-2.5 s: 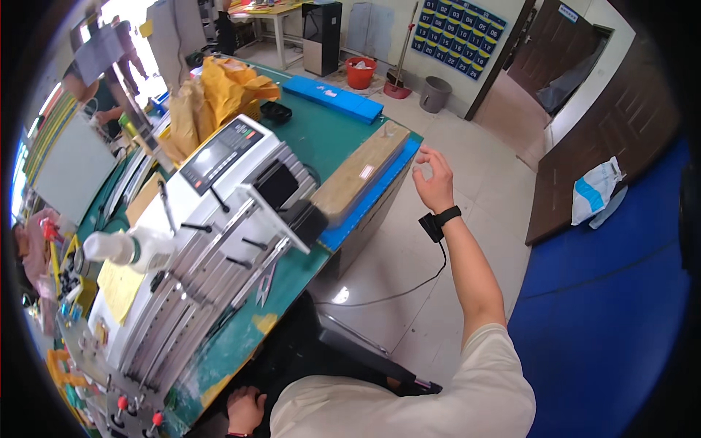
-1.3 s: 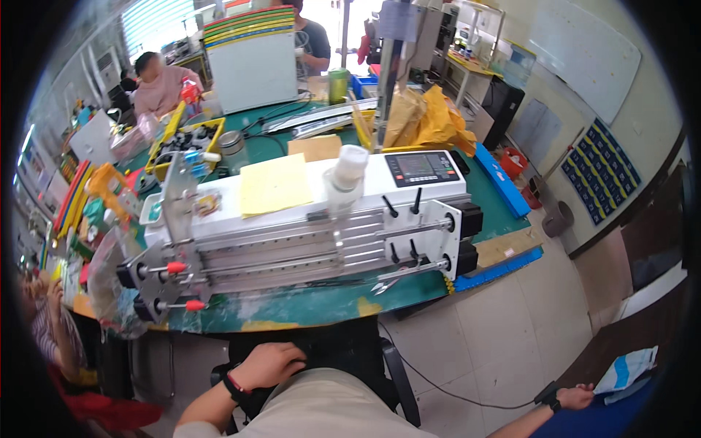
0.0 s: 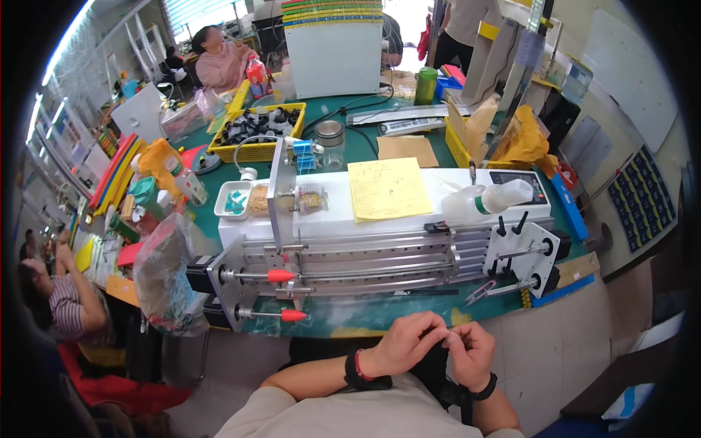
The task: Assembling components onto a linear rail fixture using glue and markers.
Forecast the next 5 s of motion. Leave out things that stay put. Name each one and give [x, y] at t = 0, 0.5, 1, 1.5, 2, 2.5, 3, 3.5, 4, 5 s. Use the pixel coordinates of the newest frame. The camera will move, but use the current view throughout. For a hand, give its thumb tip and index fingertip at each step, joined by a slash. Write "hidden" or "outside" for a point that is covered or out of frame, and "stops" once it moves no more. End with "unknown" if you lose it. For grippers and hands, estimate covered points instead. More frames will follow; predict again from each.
left hand: [445, 334]/[441, 331] [440, 329]/[439, 323] [456, 328]/[456, 322] [489, 280]/[508, 279] [325, 376]/[328, 365] [306, 295]/[294, 285] [301, 277]/[290, 273] [287, 285]/[280, 271] [315, 282]/[294, 269] [312, 267]/[300, 257]
right hand: [448, 334]/[449, 336] [536, 260]/[533, 266] [525, 239]/[522, 247] [530, 311]/[522, 315] [495, 255]/[492, 262] [415, 323]/[414, 311] [341, 282]/[349, 268] [307, 268]/[312, 254] [337, 268]/[329, 255] [327, 253]/[319, 243]

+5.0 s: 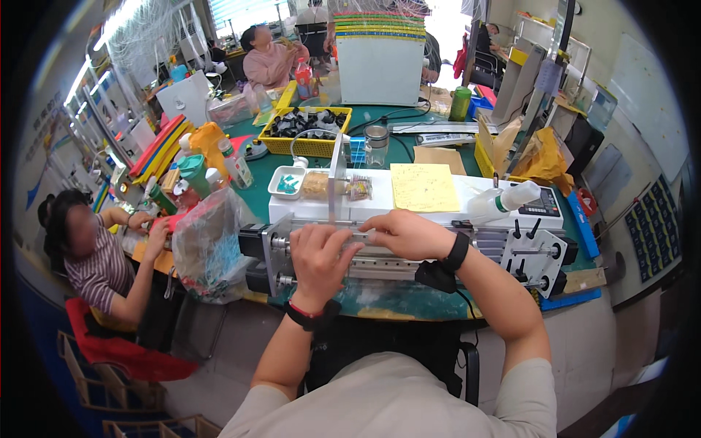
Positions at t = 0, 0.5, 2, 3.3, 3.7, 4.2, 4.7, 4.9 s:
left hand: [359, 245]/[351, 233] [359, 248]/[347, 234] [412, 379]/[404, 374] [406, 349]/[414, 341] [417, 326]/[416, 325] [375, 344]/[374, 342] [333, 295]/[328, 278] [324, 261]/[324, 246]
right hand: [372, 235]/[366, 227] [364, 245]/[367, 239] [464, 362]/[480, 346] [462, 363]/[478, 348] [459, 362]/[474, 350] [504, 355]/[511, 350] [544, 197]/[559, 175] [539, 186]/[543, 175]

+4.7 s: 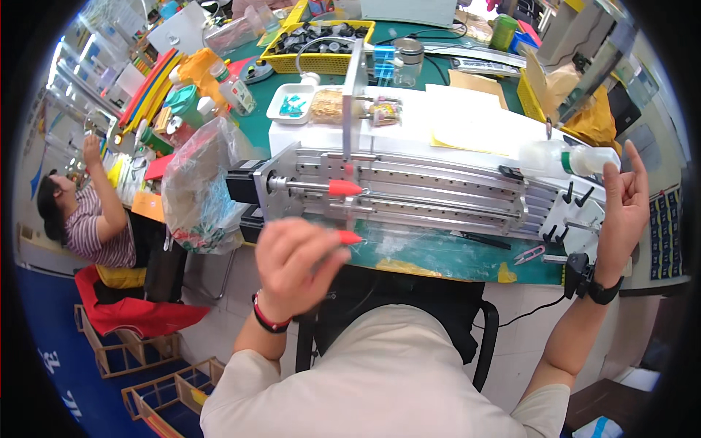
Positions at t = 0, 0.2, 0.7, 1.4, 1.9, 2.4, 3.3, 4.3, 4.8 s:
small white glue bottle: [595, 161] [591, 156] [467, 212] [416, 177] [441, 183] [437, 243] [414, 235] [589, 151] [589, 151]
slim black utility knife: [483, 239] [483, 239] [483, 239] [483, 239] [483, 239] [483, 239] [483, 239] [478, 238] [472, 314]
left hand: [345, 256]/[339, 237] [334, 210]/[333, 192] [360, 232]/[357, 229] [359, 232]/[357, 229] [351, 239]/[344, 229] [339, 251]/[335, 244] [364, 277]/[360, 273] [351, 255]/[353, 256] [338, 249]/[360, 237]
right hand: [609, 167]/[624, 146] [604, 152]/[607, 139] [461, 214]/[490, 202] [393, 170]/[426, 156] [428, 174]/[456, 164] [413, 244]/[425, 229] [386, 237]/[401, 220] [481, 259]/[485, 245] [473, 301]/[457, 299]

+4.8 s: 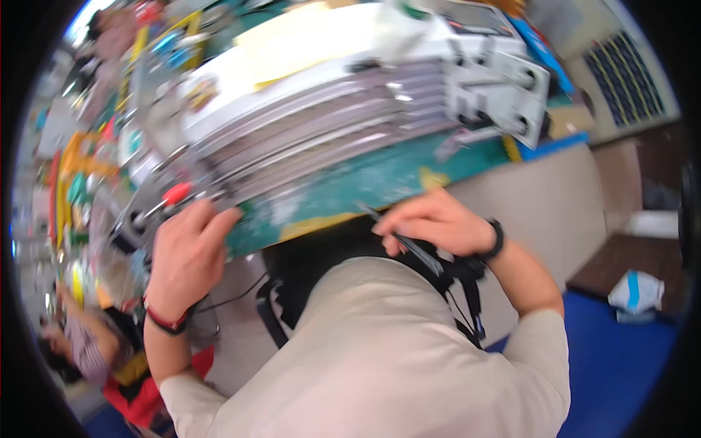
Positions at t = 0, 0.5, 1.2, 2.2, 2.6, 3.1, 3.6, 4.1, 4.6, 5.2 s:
slim black utility knife: [407, 243] [316, 242] [294, 249] [305, 176] [281, 197] [267, 203] [398, 168] stops
left hand: [221, 240]/[231, 219] [228, 228]/[234, 215] [235, 220]/[235, 214] [206, 195]/[201, 183] [195, 185]/[197, 174] [201, 175]/[201, 168] [158, 293]/[144, 262] [364, 248]/[372, 238] [357, 241]/[363, 229] [361, 257]/[369, 245]
right hand: [402, 228]/[382, 233] [293, 249]/[282, 237] [273, 252]/[264, 245] [273, 184]/[258, 166] [251, 200]/[238, 187] [244, 215]/[228, 197] [462, 169]/[447, 163] [500, 131]/[497, 144] [497, 149]/[493, 153] [464, 155]/[458, 156]

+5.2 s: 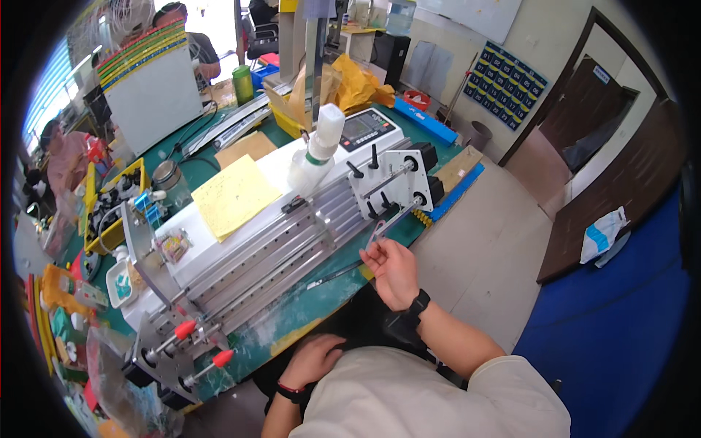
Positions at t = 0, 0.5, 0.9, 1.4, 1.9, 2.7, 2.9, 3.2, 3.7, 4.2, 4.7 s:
left hand: [340, 350]/[341, 339] [286, 381]/[266, 363] [355, 362]/[346, 356] [393, 323]/[378, 320] [392, 332]/[390, 318] [381, 335]/[376, 319] [382, 335]/[376, 320] [385, 334]/[379, 318] [384, 337]/[378, 319] [424, 302]/[426, 292] [386, 293]/[381, 292]
right hand: [382, 239]/[379, 243] [350, 291]/[343, 295] [360, 362]/[364, 358] [541, 223]/[538, 224] [485, 175]/[486, 178] [476, 184]/[479, 182] [476, 182]/[478, 182] [476, 181]/[478, 181] [464, 259]/[461, 254] [442, 293]/[443, 288] [393, 290]/[394, 287]

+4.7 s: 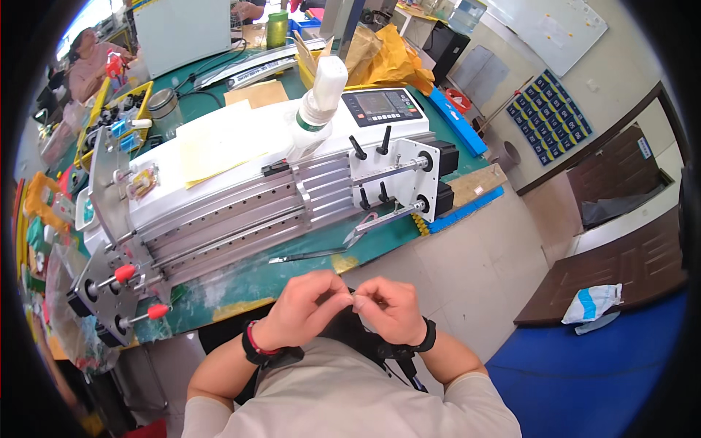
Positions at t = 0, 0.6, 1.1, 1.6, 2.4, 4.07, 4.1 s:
thin looped thread: [353, 295] [395, 240] [300, 305] [261, 306] [295, 302] [206, 311] [201, 314]
left hand: [347, 301]/[341, 298] [388, 254]/[402, 245] [192, 379]/[202, 381] [186, 332]/[195, 334] [221, 345]/[222, 354] [175, 312]/[162, 303] [175, 312]/[160, 302]
right hand: [356, 300]/[358, 296] [397, 262]/[394, 271] [376, 231]/[376, 241] [348, 251]/[345, 260] [368, 237]/[367, 245] [251, 318]/[245, 301] [238, 321]/[232, 305]

